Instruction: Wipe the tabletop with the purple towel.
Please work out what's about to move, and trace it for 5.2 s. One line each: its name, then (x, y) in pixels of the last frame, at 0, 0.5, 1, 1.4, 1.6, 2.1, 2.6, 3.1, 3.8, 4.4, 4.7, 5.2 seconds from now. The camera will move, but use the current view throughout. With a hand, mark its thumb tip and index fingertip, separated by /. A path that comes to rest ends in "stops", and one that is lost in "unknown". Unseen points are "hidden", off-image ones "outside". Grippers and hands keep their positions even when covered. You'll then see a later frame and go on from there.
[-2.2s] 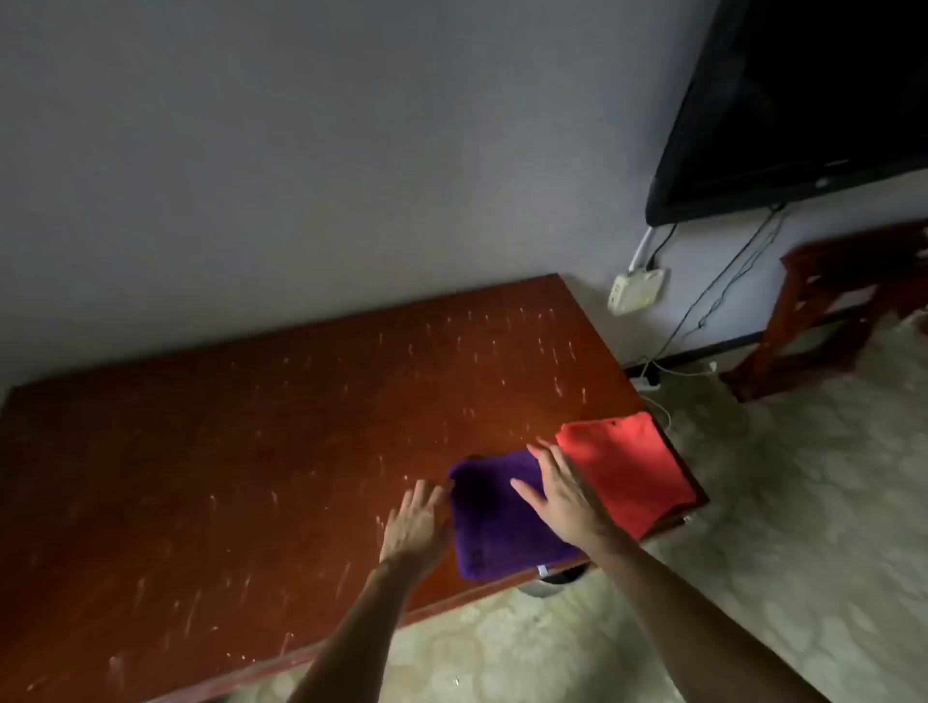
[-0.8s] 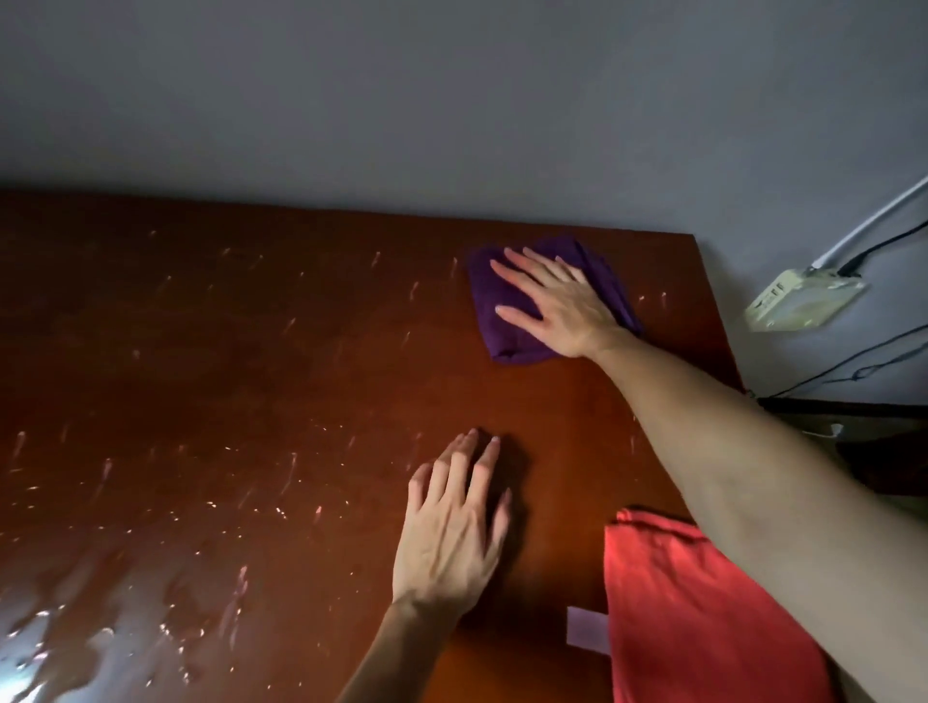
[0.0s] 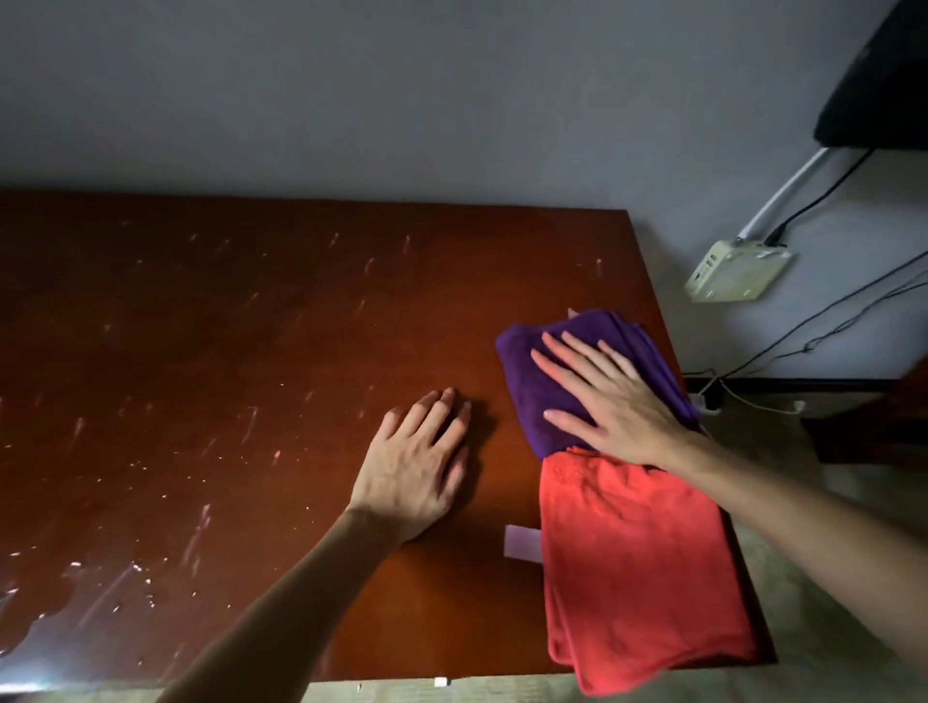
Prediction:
purple towel: (592, 384) (589, 258) (608, 284) (595, 379) (542, 328) (481, 248) (402, 487) (338, 492) (366, 231) (305, 394) (198, 592) (195, 466)
left hand: (460, 453)/(458, 410) (456, 435)/(458, 395) (457, 437)/(459, 399) (457, 434)/(440, 396) (456, 435)/(442, 397) (457, 430)/(443, 393) (226, 529)/(236, 503) (196, 557)/(221, 513) (212, 561)/(232, 503) (172, 548)/(182, 526) (59, 569)/(70, 543) (23, 560)/(63, 512)
right hand: (546, 409)/(538, 351) (560, 277)/(551, 238) (563, 280)/(580, 243) (552, 403)/(538, 345) (515, 358)/(490, 311) (433, 256)/(443, 217) (332, 510)/(363, 429) (308, 529)/(295, 452) (326, 234)/(352, 201) (256, 406)/(287, 345) (137, 613)/(177, 513) (180, 509)/(171, 436)

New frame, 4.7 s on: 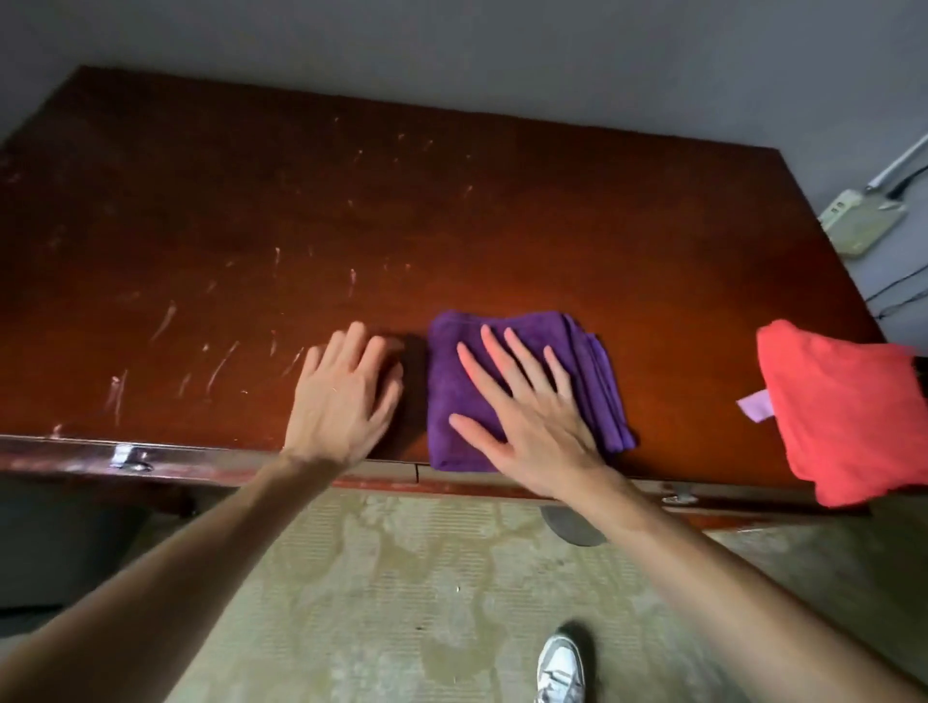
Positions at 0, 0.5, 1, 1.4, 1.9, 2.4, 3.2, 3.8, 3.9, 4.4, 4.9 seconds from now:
purple towel: (522, 391) (499, 302) (478, 151) (483, 137) (434, 271) (373, 385) (389, 135) (380, 190) (360, 227) (269, 375) (290, 227)
left hand: (398, 368)/(390, 356) (358, 363)/(367, 337) (361, 361)/(371, 336) (361, 359)/(371, 334) (336, 342)/(324, 336) (234, 360)/(252, 330) (240, 366)/(262, 333) (234, 352)/(257, 331) (218, 340)/(234, 324) (86, 333)/(117, 319) (107, 341)/(149, 321)
right hand: (460, 410)/(469, 343) (463, 343)/(442, 287) (440, 162)/(438, 134) (432, 136)/(457, 113) (368, 278)/(396, 232) (318, 426)/(316, 348) (347, 141)/(355, 112) (321, 181)/(351, 150) (297, 228)/(328, 188) (196, 402)/(226, 330) (251, 251)/(249, 208)

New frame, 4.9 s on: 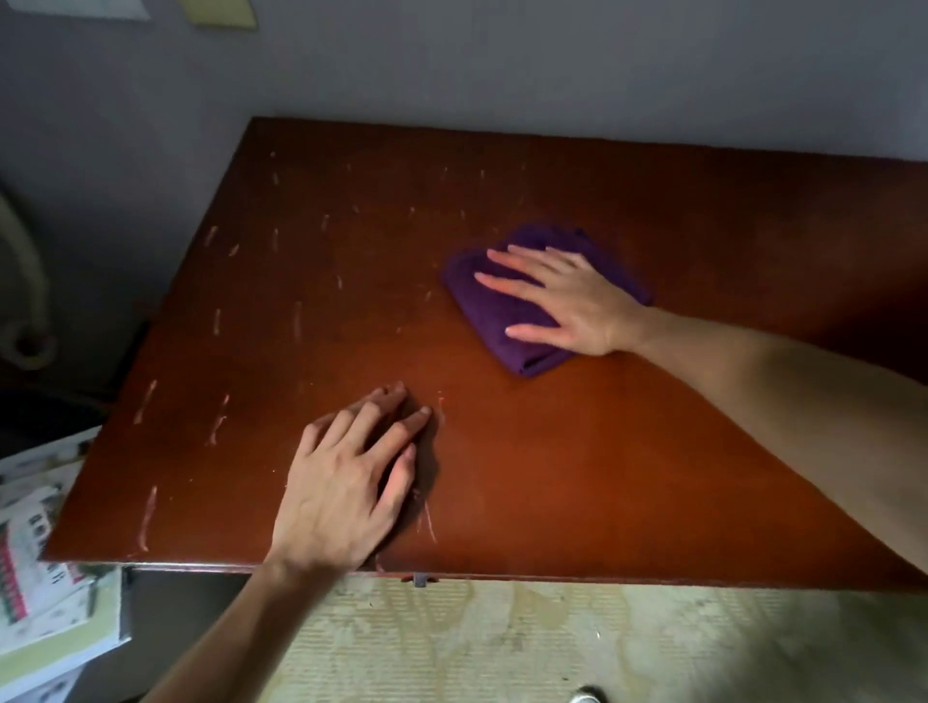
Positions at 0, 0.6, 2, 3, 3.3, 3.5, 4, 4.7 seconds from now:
purple towel: (542, 297) (531, 165) (439, 353) (443, 198) (388, 311) (349, 408) (324, 365) (353, 144)
left hand: (408, 451)/(424, 417) (408, 451)/(424, 413) (281, 453)/(299, 417) (290, 449)/(306, 413) (278, 448)/(271, 421) (221, 443)/(225, 432) (173, 425)/(194, 383) (176, 417)/(203, 384)
right hand: (506, 327)/(484, 275) (485, 172)/(488, 141) (406, 392)/(381, 329) (381, 199)/(413, 163) (309, 324)/(349, 269) (258, 436)/(305, 359) (290, 414)/(268, 340) (293, 147)/(322, 115)

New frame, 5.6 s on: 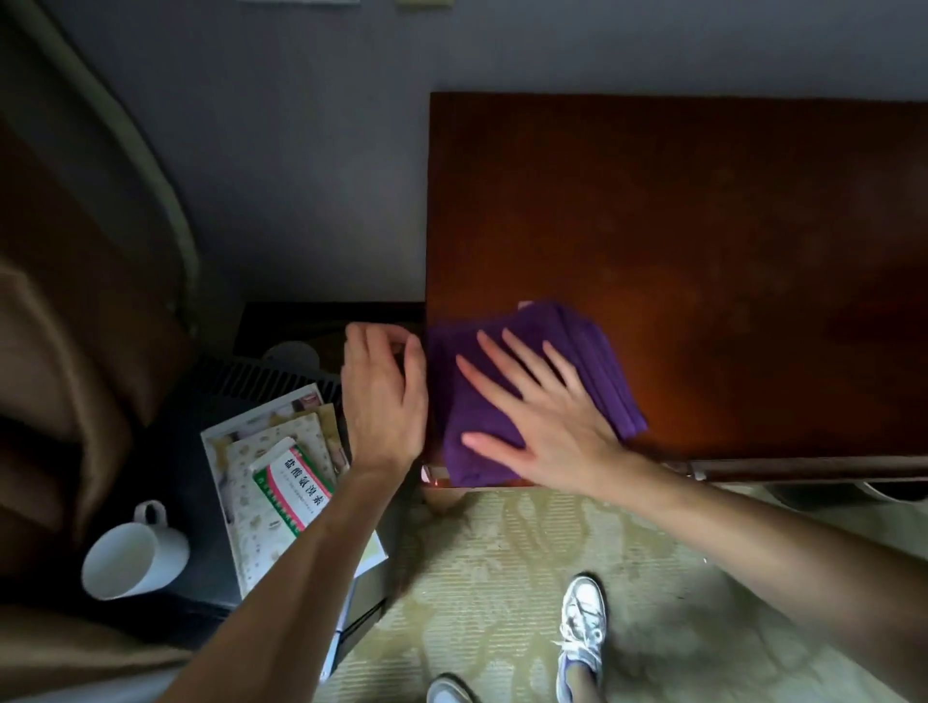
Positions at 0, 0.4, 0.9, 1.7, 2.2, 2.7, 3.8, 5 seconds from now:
purple towel: (529, 391) (519, 296) (498, 127) (541, 397) (548, 393) (526, 333) (529, 299) (639, 330)
left hand: (408, 337)/(408, 344) (450, 317)/(436, 309) (466, 326)/(454, 308) (503, 354)/(478, 310) (499, 350)/(483, 326) (467, 425)/(483, 359) (429, 323)/(421, 312) (510, 321)/(503, 307)
right hand: (468, 429)/(467, 354) (505, 339)/(466, 284) (452, 138)/(457, 107) (549, 344)/(552, 306) (570, 332)/(575, 307) (599, 397)/(586, 366) (484, 328)/(445, 282) (580, 317)/(580, 258)

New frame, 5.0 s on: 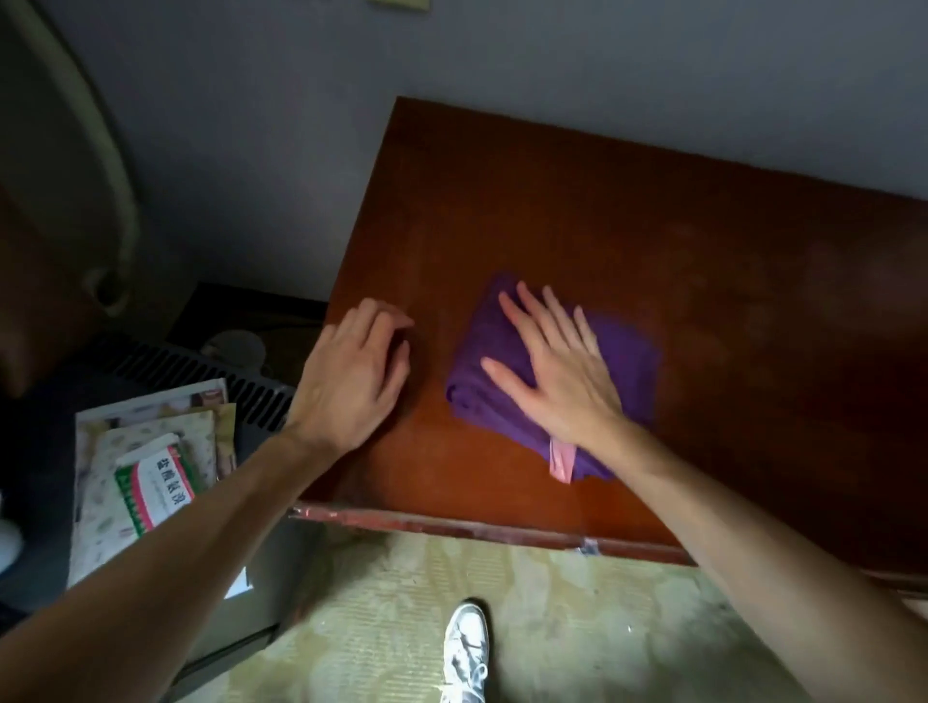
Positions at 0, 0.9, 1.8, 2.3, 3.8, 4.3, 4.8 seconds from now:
purple towel: (552, 378) (586, 171) (699, 482) (699, 322) (824, 484) (793, 287) (789, 218)
left hand: (405, 345)/(406, 329) (467, 342)/(467, 306) (543, 372)/(532, 346) (586, 384)/(582, 350) (647, 388)/(638, 345) (727, 389)/(719, 354) (725, 392)/(724, 348)
right hand: (488, 353)/(505, 290) (544, 156)/(539, 131) (629, 475)/(635, 392) (661, 331)/(640, 275) (767, 482)/(750, 408) (763, 289)/(737, 247) (767, 187)/(782, 168)

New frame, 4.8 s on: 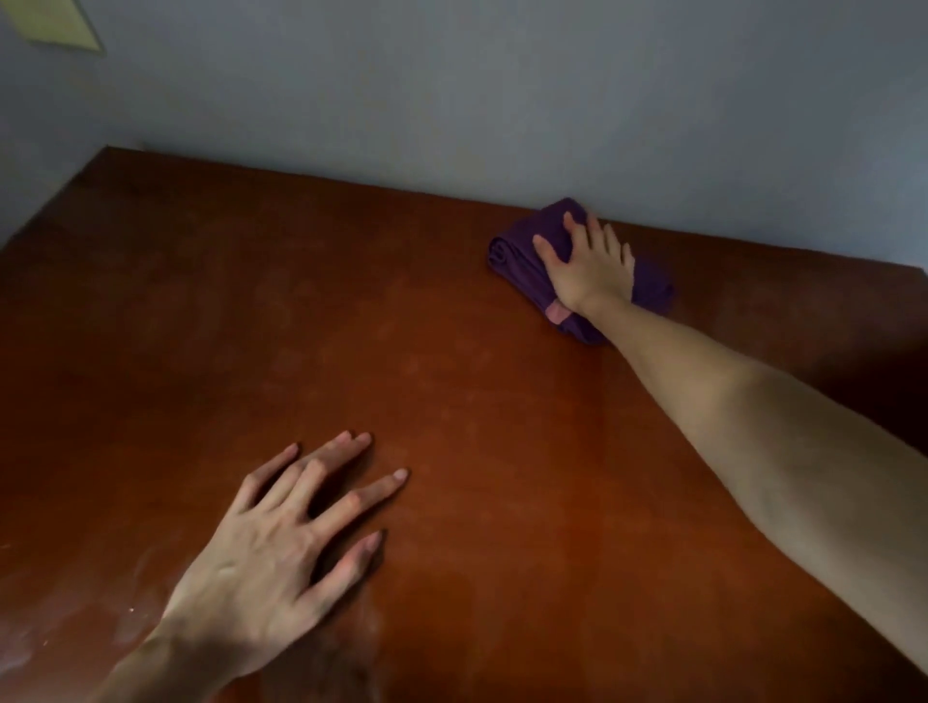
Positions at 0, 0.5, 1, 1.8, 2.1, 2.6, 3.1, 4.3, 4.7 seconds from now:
purple towel: (577, 271) (638, 650) (676, 577) (686, 282) (757, 399) outside (868, 408) outside (914, 315)
left hand: (373, 536)/(396, 466) (372, 541)/(399, 469) (513, 532)/(500, 463) (526, 524)/(525, 456) (537, 528)/(528, 457) (660, 553)/(631, 500) (807, 496)/(779, 445) (813, 492)/(771, 428) (799, 486)/(761, 425)
right hand: (536, 238)/(568, 214) (559, 609)/(586, 502) (616, 586)/(586, 488) (648, 252)/(667, 227) (718, 366)/(740, 328) (867, 702)/(836, 583) (830, 405)/(797, 349) outside (882, 298)/(875, 264)

